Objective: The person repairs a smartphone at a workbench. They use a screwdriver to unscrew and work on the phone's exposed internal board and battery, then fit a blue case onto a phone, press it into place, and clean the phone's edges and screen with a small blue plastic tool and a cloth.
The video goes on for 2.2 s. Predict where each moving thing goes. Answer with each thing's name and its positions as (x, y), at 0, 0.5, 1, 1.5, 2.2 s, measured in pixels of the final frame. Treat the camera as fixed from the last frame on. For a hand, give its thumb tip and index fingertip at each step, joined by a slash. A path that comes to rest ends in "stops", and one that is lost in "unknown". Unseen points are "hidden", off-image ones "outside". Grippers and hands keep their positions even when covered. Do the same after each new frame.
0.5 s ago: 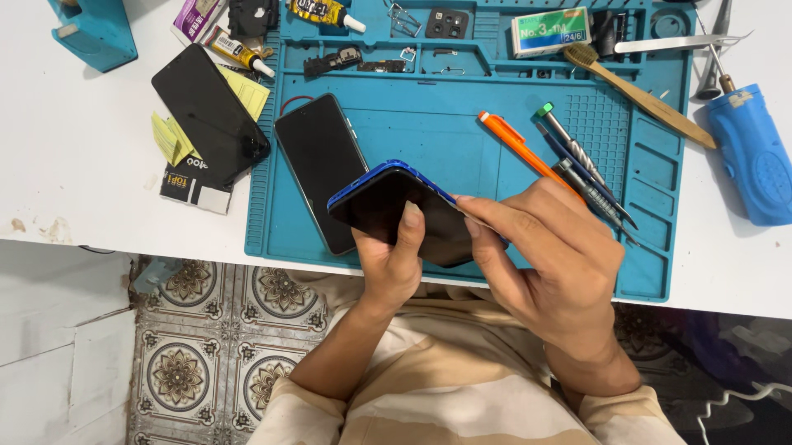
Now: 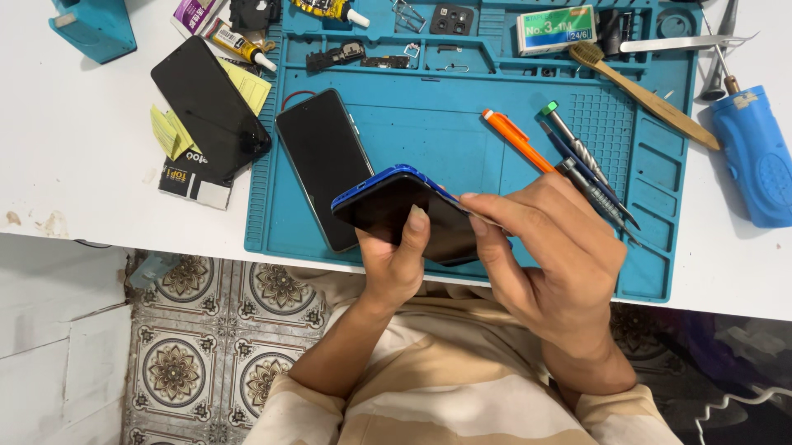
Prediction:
blue-edged smartphone: (408, 218) (404, 219) (419, 209) (406, 227) (385, 246)
thin translucent pry card: (480, 219) (461, 224) (494, 219) (490, 225) hidden
left hand: (424, 213)/(428, 194) (427, 219)/(425, 195) (420, 223)/(443, 187) (315, 263)/(441, 193) (284, 297)/(415, 220)
right hand: (477, 212)/(476, 194) (452, 210)/(457, 190) (503, 231)/(501, 218) (497, 235)/(497, 223) (495, 234)/(496, 226)

